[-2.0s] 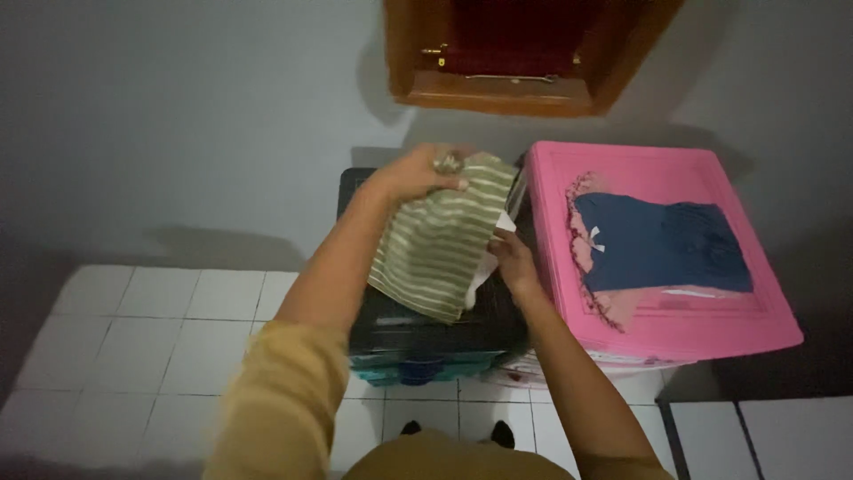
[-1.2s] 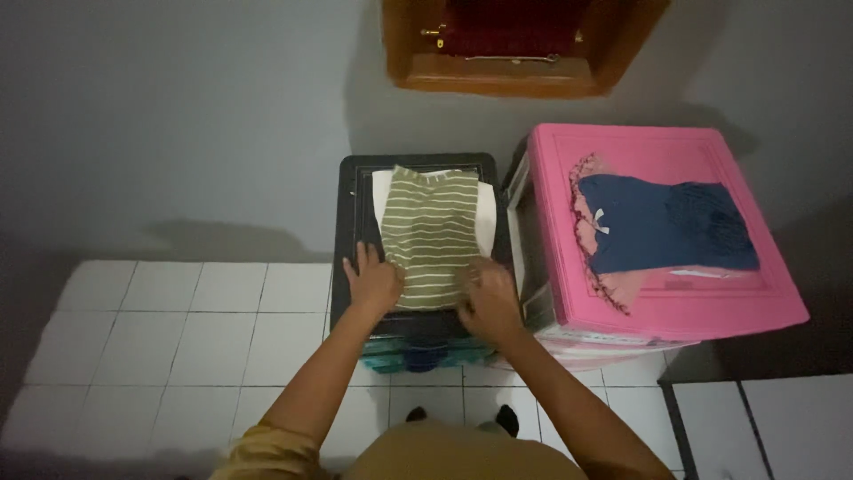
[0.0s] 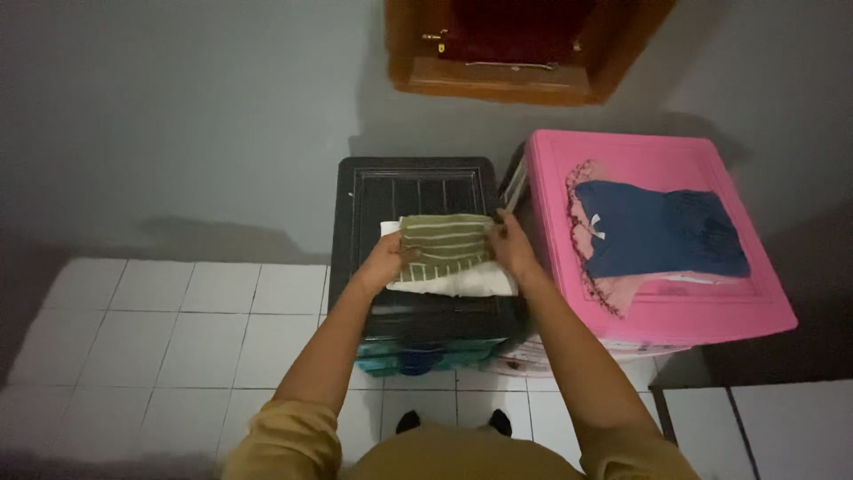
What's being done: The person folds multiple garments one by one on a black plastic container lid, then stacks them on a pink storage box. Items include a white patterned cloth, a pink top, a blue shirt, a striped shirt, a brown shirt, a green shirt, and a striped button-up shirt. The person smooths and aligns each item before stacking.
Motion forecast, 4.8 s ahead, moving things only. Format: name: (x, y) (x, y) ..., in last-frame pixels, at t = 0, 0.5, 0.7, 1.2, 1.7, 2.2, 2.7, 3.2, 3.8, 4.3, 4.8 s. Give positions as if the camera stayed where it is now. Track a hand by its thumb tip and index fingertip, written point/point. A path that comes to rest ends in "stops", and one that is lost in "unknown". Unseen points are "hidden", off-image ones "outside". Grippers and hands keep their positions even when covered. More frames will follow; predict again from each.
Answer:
olive and white striped shirt: (446, 253) (457, 254) (447, 249) (444, 250) (446, 248) (449, 250) (455, 247) (449, 239) (449, 246) (449, 255) (542, 205)
left hand: (419, 251)/(427, 239) (418, 252)/(421, 220) (472, 238)/(486, 217) (476, 223)/(478, 214) (478, 223)/(479, 213) (477, 224)/(479, 211) (469, 213)/(474, 206) (463, 259)/(462, 228) (416, 249)/(385, 231) (415, 244)/(401, 242) (505, 196)/(489, 148)
right hand: (489, 229)/(496, 212) (513, 252)/(514, 239) (501, 264)/(499, 252) (507, 285)/(504, 282) (498, 247)/(488, 246) (498, 253)/(498, 249) (515, 263)/(514, 252) (467, 265)/(471, 235) (479, 243)/(500, 229) (487, 246)/(499, 239) (592, 198)/(600, 162)

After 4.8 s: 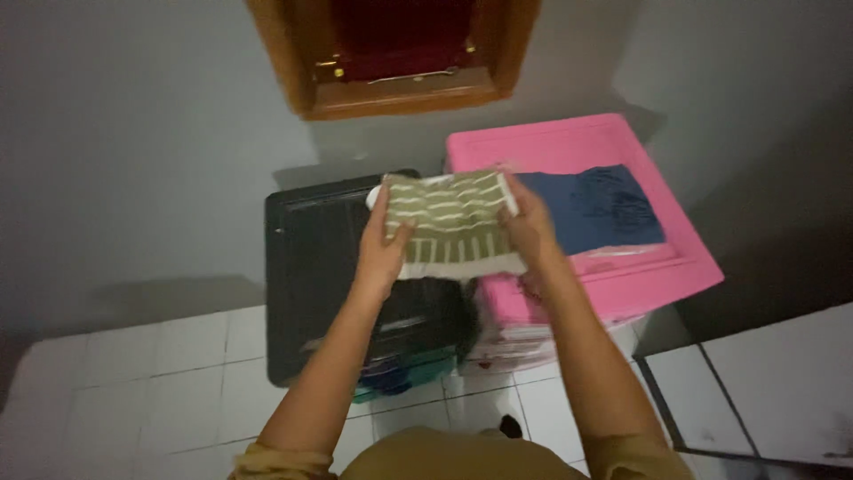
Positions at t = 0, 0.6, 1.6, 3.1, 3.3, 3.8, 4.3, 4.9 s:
olive and white striped shirt: (450, 224) (546, 205) (546, 198) hidden hidden hidden hidden (574, 186)
left hand: (410, 223)/(386, 180) (506, 208)/(479, 172) (536, 207)/(524, 177) outside outside outside outside outside
right hand: (499, 210)/(501, 174) (595, 183)/(602, 159) (541, 210)/(548, 180) outside outside outside outside outside

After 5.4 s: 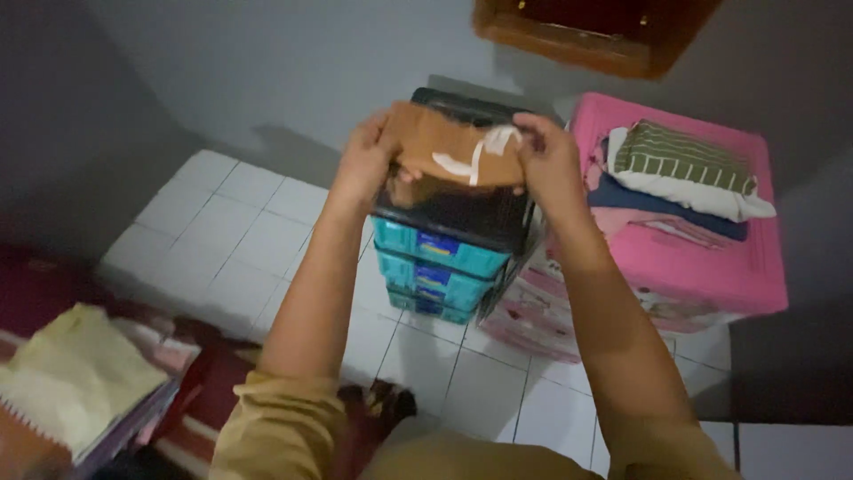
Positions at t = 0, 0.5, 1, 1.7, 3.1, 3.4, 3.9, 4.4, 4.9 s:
brown shirt with white flower: (456, 153) (467, 169) (469, 187) (471, 162) (470, 156) (470, 156) (470, 156) (465, 162) (462, 167)
left hand: (397, 141)/(412, 115) (426, 190)/(425, 189) (435, 138)/(431, 139) (449, 110)/(438, 88) (472, 173)/(469, 149) (471, 168)/(470, 146) (437, 169)/(424, 152) (435, 158)/(428, 160) (428, 162)/(425, 157)
right hand: (517, 140)/(514, 119) (505, 208)/(506, 203) (524, 149)/(523, 151) (526, 122)/(543, 108) (485, 164)/(498, 144) (477, 170)/(492, 153) (476, 181)/(491, 164) (492, 190)/(510, 177) (488, 193)/(497, 201)

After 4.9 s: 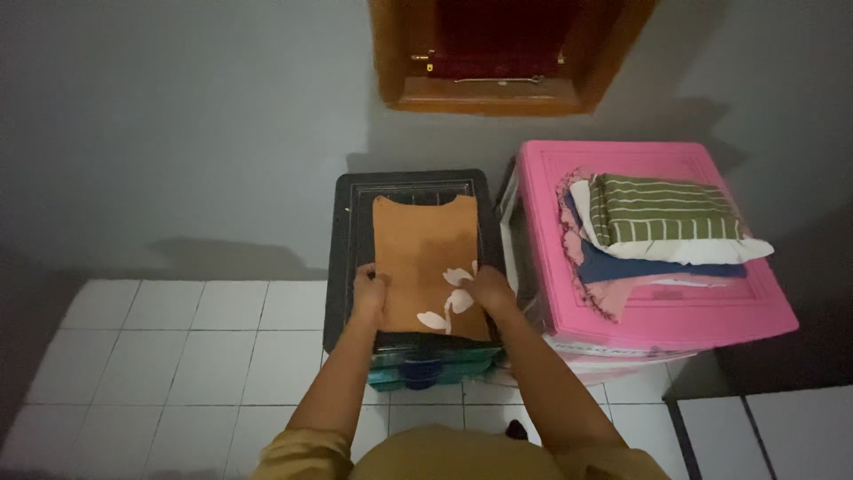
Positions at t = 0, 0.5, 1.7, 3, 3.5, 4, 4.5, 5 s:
brown shirt with white flower: (428, 267) (426, 273) (626, 238) hidden hidden hidden hidden hidden
left hand: (388, 274)/(382, 265) (385, 281)/(375, 250) (591, 219)/(586, 188) outside/(264, 467) outside outside outside outside
right hand: (462, 282)/(473, 283) (457, 270)/(469, 249) (634, 220)/(639, 200) (298, 474)/(276, 451) outside outside outside outside

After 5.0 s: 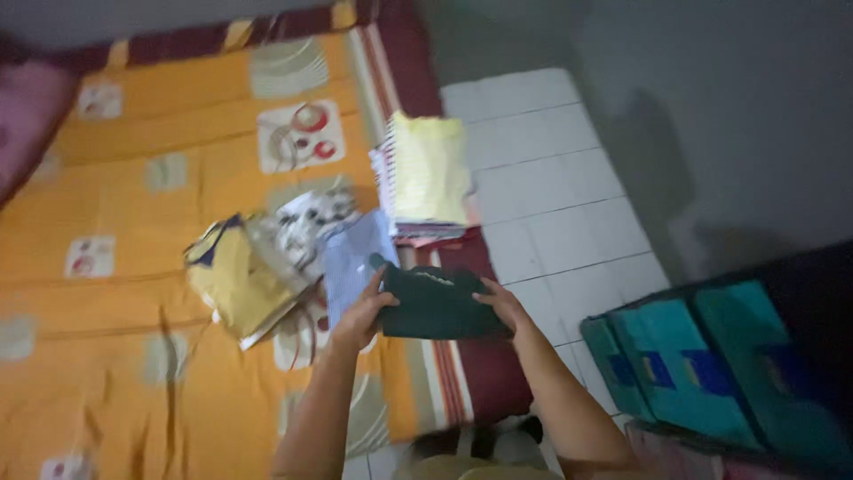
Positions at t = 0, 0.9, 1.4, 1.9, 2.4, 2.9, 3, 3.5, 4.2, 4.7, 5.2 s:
dark green T-shirt with small logo: (437, 300) outside (852, 351) outside outside outside outside outside outside outside outside
left hand: (394, 299)/(391, 267) (844, 333)/(841, 284) (818, 295)/(816, 260) outside outside (835, 269)/(828, 267) (826, 255)/(826, 269) (801, 261)/(813, 231) (816, 215)/(847, 197) (806, 219)/(841, 161) (818, 299)/(850, 271)
right hand: (473, 293)/(474, 277) outside outside outside (840, 319)/(826, 283) outside outside (832, 308)/(835, 279) (838, 369)/outside (851, 385)/outside outside

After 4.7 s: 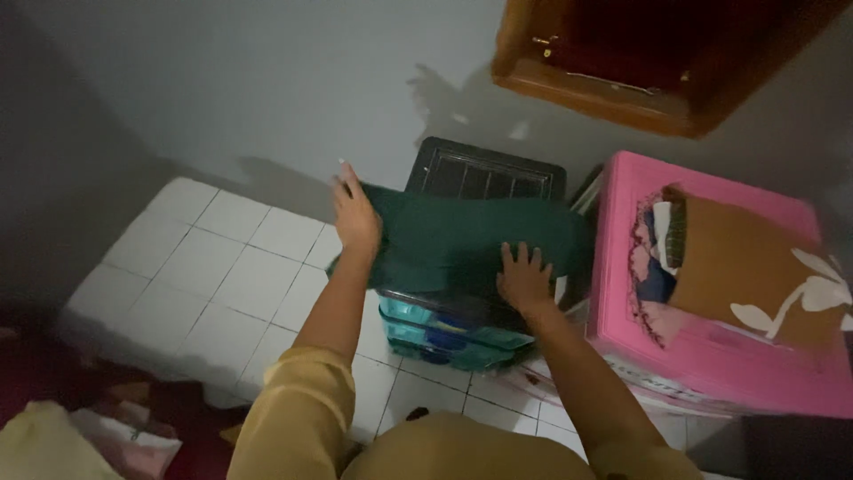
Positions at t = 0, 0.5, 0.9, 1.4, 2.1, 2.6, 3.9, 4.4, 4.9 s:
dark green T-shirt with small logo: (464, 245) (470, 243) (469, 248) (471, 240) (469, 239) (460, 242) (446, 242) (441, 248) (468, 193)
left hand: (374, 212)/(347, 166) (436, 247)/(432, 215) (456, 279)/(458, 248) (452, 225)/(446, 223) (411, 255)/(428, 238) (465, 280)/(462, 244) (411, 236)/(390, 204) (449, 259)/(438, 225) (440, 228)/(424, 202)
right hand: (500, 276)/(508, 244) (523, 254)/(553, 234) (548, 249)/(579, 252) (506, 246)/(530, 201) (531, 272)/(513, 241) (542, 238)/(558, 234) (478, 233)/(486, 206) (488, 237)/(506, 217) (489, 182)/(505, 145)

